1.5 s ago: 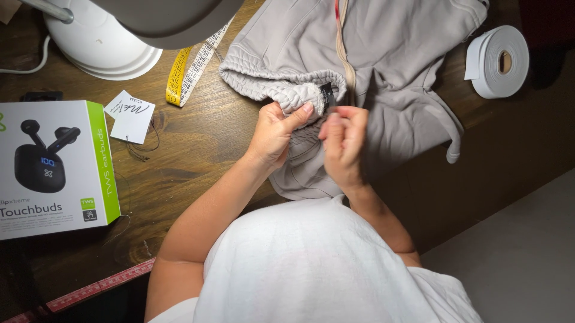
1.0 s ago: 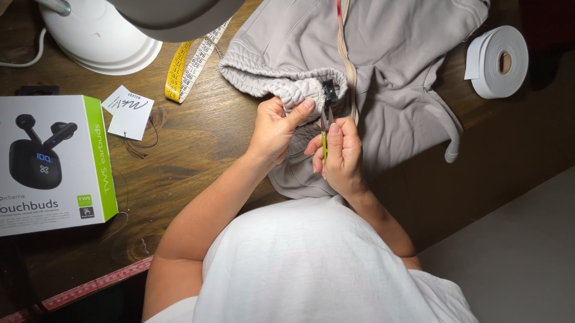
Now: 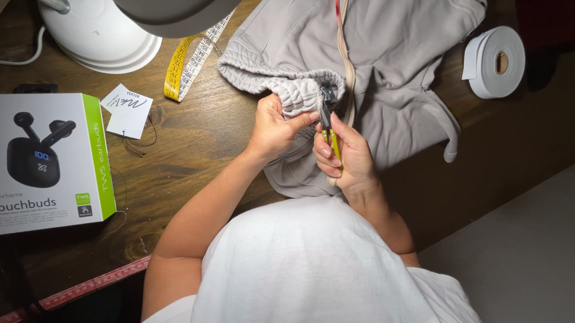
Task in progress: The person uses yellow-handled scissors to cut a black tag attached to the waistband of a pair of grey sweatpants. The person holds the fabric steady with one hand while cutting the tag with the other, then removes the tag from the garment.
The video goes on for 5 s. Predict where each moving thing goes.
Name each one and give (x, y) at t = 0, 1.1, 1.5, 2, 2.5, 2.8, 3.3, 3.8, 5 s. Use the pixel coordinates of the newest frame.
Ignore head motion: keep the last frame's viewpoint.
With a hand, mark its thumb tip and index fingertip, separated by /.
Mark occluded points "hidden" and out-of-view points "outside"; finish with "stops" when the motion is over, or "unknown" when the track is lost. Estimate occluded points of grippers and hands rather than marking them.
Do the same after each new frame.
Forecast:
grey sweatpants: (373, 72) (371, 75) (371, 75) (369, 76) (371, 69) (370, 68) (363, 67) (354, 50) (343, 33)
yellow-handled scissors: (331, 133) (330, 138) (332, 135) (350, 149) (336, 94) (335, 94) (325, 87) (334, 92) (306, 100)
left hand: (321, 113)/(314, 96) (321, 118)/(313, 105) (317, 120)/(308, 107) (318, 120)/(309, 99) (303, 106)/(292, 99) (305, 113)/(296, 110) (286, 106)/(288, 115) (284, 89)/(289, 93) (281, 98)/(285, 102)
right hand: (336, 115)/(316, 128) (330, 117)/(325, 142) (334, 118)/(328, 141) (354, 120)/(340, 124) (314, 90)/(322, 96) (313, 91)/(318, 96) (302, 81)/(308, 92) (320, 100)/(318, 86) (306, 105)/(315, 87)

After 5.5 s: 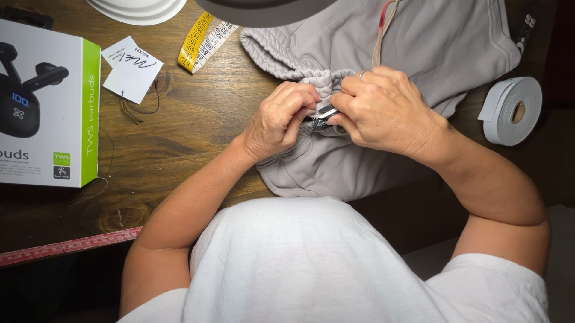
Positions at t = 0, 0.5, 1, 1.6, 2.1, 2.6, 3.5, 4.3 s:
grey sweatpants: (395, 57) (393, 70) (391, 69) (394, 73) (378, 80) (377, 63) (377, 70) (375, 60)
yellow-handled scissors: (329, 111) (326, 114) (330, 113) (329, 99) (314, 103) (310, 95) hidden (307, 98)
left hand: (308, 104)/(313, 109) (315, 105)/(313, 109) (317, 106)/(316, 108) (312, 105)/(295, 108) (293, 102)/(287, 106) (292, 97)/(292, 99) stops
right hand: (327, 117)/(347, 106) (331, 111)/(342, 108) (330, 117)/(344, 109) (314, 99)/(316, 103) (304, 100)/(307, 103) (308, 102)/(316, 94) (308, 105)/(311, 110) (313, 106)/(321, 95)

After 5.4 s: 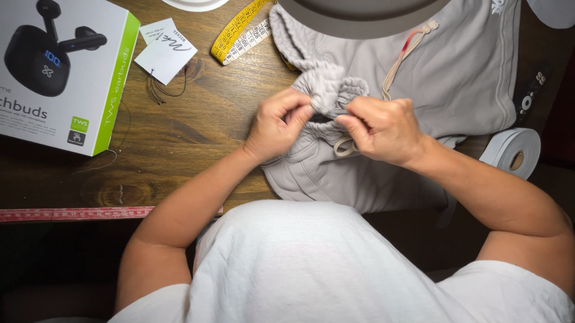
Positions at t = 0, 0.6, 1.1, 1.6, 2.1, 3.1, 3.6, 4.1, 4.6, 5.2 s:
grey sweatpants: (404, 88) (400, 96) (399, 118) (401, 113) (403, 115) (393, 107) (394, 100) (395, 105) (392, 105) (395, 94)
yellow-handled scissors: hidden (348, 104) (342, 118) (346, 126) (348, 128) (329, 127) (339, 129) (331, 126) (342, 134) (366, 120)
left hand: (312, 105)/(315, 110) (315, 112)/(313, 115) (311, 111)/(301, 124) (306, 112)/(302, 118) (311, 115)/(306, 122) (314, 111)/(309, 116) (315, 110)/(309, 116) (313, 109)/(310, 113) stops
right hand: (341, 116)/(350, 117) (325, 104)/(331, 102) (321, 104)/(321, 103) (337, 108)/(333, 102) (336, 109)/(335, 103) (334, 123)/(322, 143) (334, 113)/(332, 136) (331, 119)/(330, 141) (334, 117)/(332, 139) (340, 112)/(346, 119)

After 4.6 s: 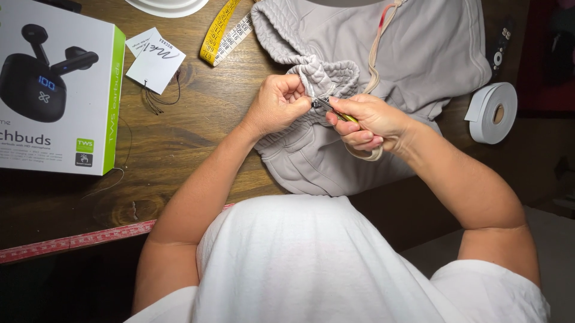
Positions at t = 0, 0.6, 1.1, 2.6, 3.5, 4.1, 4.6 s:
grey sweatpants: (383, 79) (383, 68) (384, 79) (376, 51) (375, 49) (379, 56) (380, 60)
yellow-handled scissors: (341, 114) (363, 96) (338, 88) (333, 98) (332, 95) (330, 95) (327, 98)
right hand: (331, 99)/(333, 121) (338, 93)/(343, 99) (322, 87)/(322, 93) (335, 85)/(355, 94) (334, 87)/(357, 94) (333, 94)/(341, 86) (329, 94)/(353, 100)

